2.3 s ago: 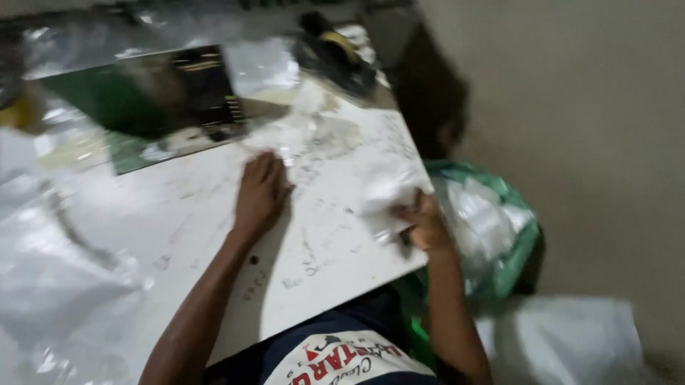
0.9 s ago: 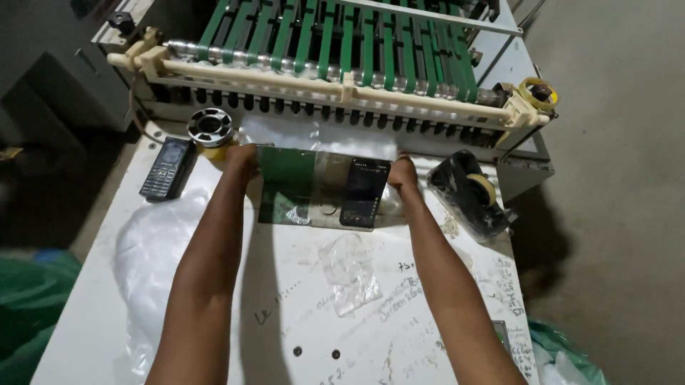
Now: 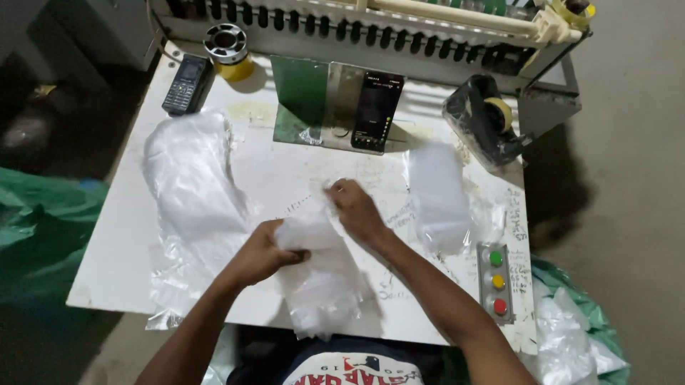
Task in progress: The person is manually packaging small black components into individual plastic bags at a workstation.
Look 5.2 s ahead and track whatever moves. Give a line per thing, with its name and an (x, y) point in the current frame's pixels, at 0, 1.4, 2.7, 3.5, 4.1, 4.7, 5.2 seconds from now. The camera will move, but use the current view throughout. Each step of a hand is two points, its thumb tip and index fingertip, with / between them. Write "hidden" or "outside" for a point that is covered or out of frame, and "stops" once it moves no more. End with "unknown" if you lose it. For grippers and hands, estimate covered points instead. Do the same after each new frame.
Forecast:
bundle of translucent plastic bags: (319, 274) (351, 235) (375, 268) (394, 262) (402, 253) (395, 244) (400, 224)
clear plastic wrapper bag: hidden hidden (252, 232) (358, 245) (370, 251) (374, 241) (393, 209)
left hand: (307, 260)/(307, 239) (343, 236)/(340, 220) (237, 222)/(235, 219) (337, 237)/(337, 238) (347, 248)/(348, 251) (355, 236)/(354, 240) (379, 220)/(381, 217)
right hand: (328, 204)/(325, 189) (353, 280)/(375, 220) (380, 273)/(379, 252) (407, 276)/(393, 251) (412, 255)/(413, 242) (398, 251)/(406, 240) (396, 225)/(404, 213)

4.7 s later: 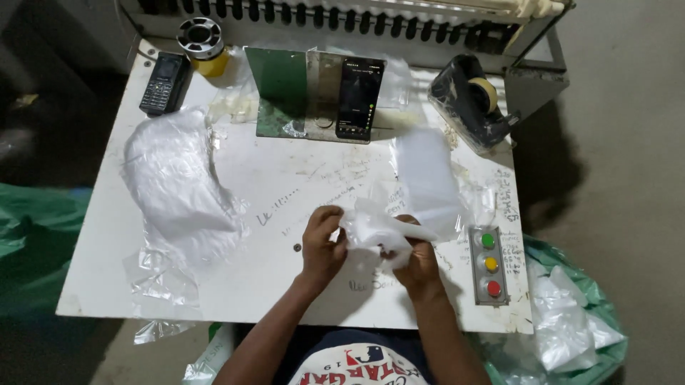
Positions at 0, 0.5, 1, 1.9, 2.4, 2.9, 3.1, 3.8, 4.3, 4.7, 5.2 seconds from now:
bundle of translucent plastic bags: (385, 231) (389, 210) (372, 192) (304, 197) stops
bundle of translucent plastic bags: (428, 182) (428, 182) (428, 182) (428, 182) (428, 182) (412, 190) (403, 220) (375, 244) (390, 265) (391, 236) (386, 221)
clear plastic wrapper bag: (364, 229) (381, 196) (372, 192) (304, 197) stops
left hand: (343, 225)/(342, 229) (367, 208)/(368, 203) (376, 234)/(379, 233) (306, 197)/(310, 175) (359, 234)/(362, 216) (341, 238)/(339, 227) (343, 220)/(346, 219) (380, 242)/(366, 232) (398, 242)/(374, 246) (371, 251)/(372, 246) (368, 204)/(346, 188)
right hand: (388, 237)/(395, 226) (384, 211)/(391, 199) (386, 218)/(376, 223) (338, 176)/(334, 166) (441, 179)/(472, 175) (409, 202)/(426, 188) (396, 227)/(411, 213) (477, 232)/(463, 225) (410, 237)/(405, 246) (407, 246)/(402, 238) (381, 239)/(383, 216)

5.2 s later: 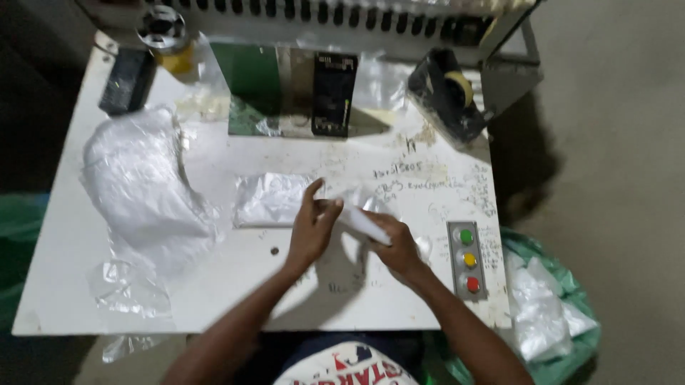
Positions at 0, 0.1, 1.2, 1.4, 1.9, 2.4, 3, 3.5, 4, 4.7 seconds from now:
bundle of translucent plastic bags: (364, 219) (367, 208) (427, 238) (486, 241) (417, 251) (405, 246) (384, 206) (354, 226) (369, 247) (363, 271)
clear plastic wrapper bag: hidden hidden (297, 246) (367, 250) (376, 243) (381, 245) (374, 203) (353, 225) (389, 249) (364, 265)
left hand: (344, 203)/(323, 187) (345, 208)/(313, 190) (278, 234)/(283, 220) (348, 227)/(359, 232) (349, 225)/(348, 224) (365, 238)/(365, 238) (406, 234)/(407, 228) (383, 247)/(388, 231) (374, 243)/(377, 216) (345, 247)/(348, 243)
right hand: (360, 237)/(362, 213) (364, 226)/(367, 211) (428, 245)/(431, 226) (475, 242)/(496, 231) (420, 265)/(409, 239) (396, 259)/(407, 243) (400, 226)/(404, 217) (390, 226)/(381, 231) (365, 212)/(369, 181) (383, 285)/(383, 262)

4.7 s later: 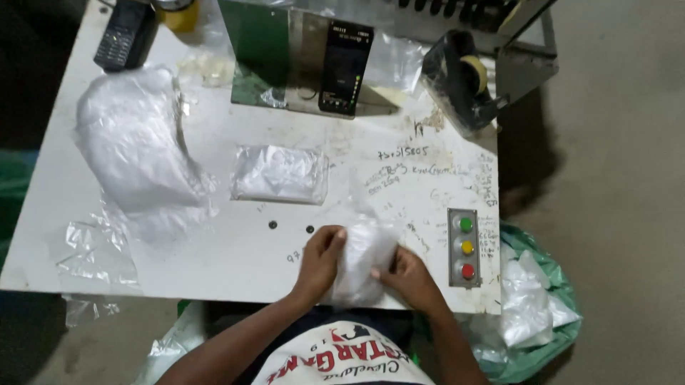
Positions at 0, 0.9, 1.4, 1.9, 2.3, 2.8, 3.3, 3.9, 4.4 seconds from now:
bundle of translucent plastic bags: (278, 174) (278, 174) (278, 174) (278, 174) (278, 174) (274, 174) (334, 267) (336, 287) (287, 209)
bundle of translucent plastic bags: (362, 257) (353, 287) (322, 231) (328, 230) (335, 229) (397, 198) (403, 196) stops
clear plastic wrapper bag: (278, 174) (278, 174) (278, 174) (278, 174) (278, 174) (274, 174) (334, 267) (336, 287) (287, 209)
clear plastic wrapper bag: (362, 251) (353, 287) (322, 231) (328, 230) (335, 229) (397, 198) (403, 196) stops
left hand: (346, 231)/(348, 227) (357, 266)/(347, 260) (327, 250)/(328, 238) (348, 249)/(350, 247) (347, 245)/(346, 245) (305, 201)/(306, 195) (316, 240)/(312, 225) (325, 260)/(318, 261) (286, 231)/(285, 228)
right hand: (380, 273)/(381, 250) (365, 263)/(363, 268) (512, 80)/(495, 101) (487, 157)/(481, 160) (353, 235)/(362, 241) (403, 210)/(418, 190) (350, 241)/(350, 225) (337, 260)/(345, 259) (523, 85)/(508, 93)

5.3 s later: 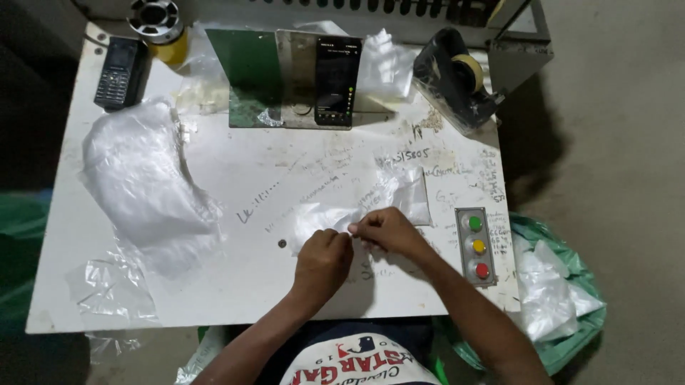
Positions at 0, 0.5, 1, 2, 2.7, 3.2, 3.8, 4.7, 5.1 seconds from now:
bundle of translucent plastic bags: (324, 224) (406, 195) (580, 314) hidden hidden hidden hidden hidden hidden
bundle of translucent plastic bags: (406, 197) (408, 211) (583, 320) hidden hidden hidden hidden hidden hidden
bundle of translucent plastic bags: hidden hidden hidden hidden (196, 61) (255, 40) (247, 142) (331, 208) (314, 197)
bundle of translucent plastic bags: hidden hidden (384, 66) (384, 66) (384, 66) (349, 44) (426, 133) stops
clear plastic wrapper bag: (324, 224) (406, 195) (580, 314) hidden hidden hidden hidden hidden hidden
clear plastic wrapper bag: (406, 197) (408, 211) (583, 320) hidden hidden hidden hidden hidden hidden
left hand: (345, 240)/(345, 244) (351, 218)/(342, 203) (346, 241)/(345, 226) (339, 238)/(328, 244) (175, 86)/(188, 116) (228, 46)/(223, 61) (249, 158)/(243, 137) (310, 226)/(317, 217) (313, 184)/(289, 169)
right hand: (352, 230)/(357, 236) (394, 206)/(420, 180) (547, 323)/(551, 305) (332, 125)/(365, 104) (402, 83)/(423, 92) (371, 70)/(385, 67) (380, 204)/(390, 146) (350, 230)/(352, 225) (324, 225)/(323, 204)

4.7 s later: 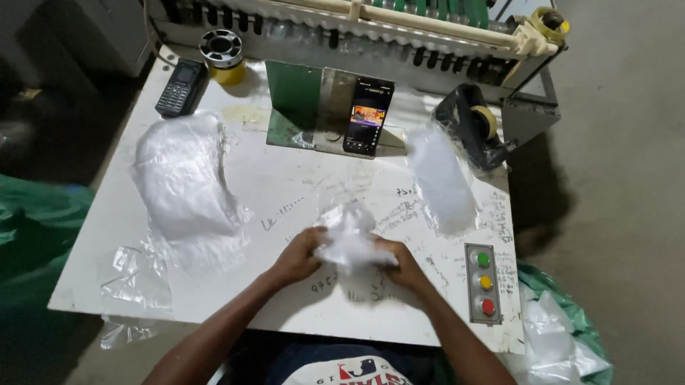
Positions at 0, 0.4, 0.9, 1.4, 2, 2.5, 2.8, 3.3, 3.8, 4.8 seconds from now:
bundle of translucent plastic bags: (349, 237) (336, 225) (361, 250) (369, 267) (420, 275) (404, 270) (392, 266) (401, 240) (378, 227) (358, 260)
clear plastic wrapper bag: hidden hidden hidden (214, 246) (366, 262) (361, 246) (371, 266) (389, 238) (374, 224) (358, 260)
left hand: (327, 253)/(334, 245) (338, 212)/(316, 198) (353, 237)/(352, 235) (195, 232)/(193, 234) (335, 249)/(362, 253) (342, 249)/(340, 243) (359, 259)/(352, 263) (370, 240)/(372, 239) (388, 251)/(390, 250) (370, 279)/(371, 256)
right hand: (365, 260)/(368, 255) (341, 252)/(342, 233) (364, 257)/(371, 241) (372, 272)/(376, 255) (422, 286)/(423, 263) (407, 272)/(409, 260) (401, 268)/(401, 253) (407, 251)/(409, 237) (393, 254)/(389, 254) (398, 286)/(377, 250)

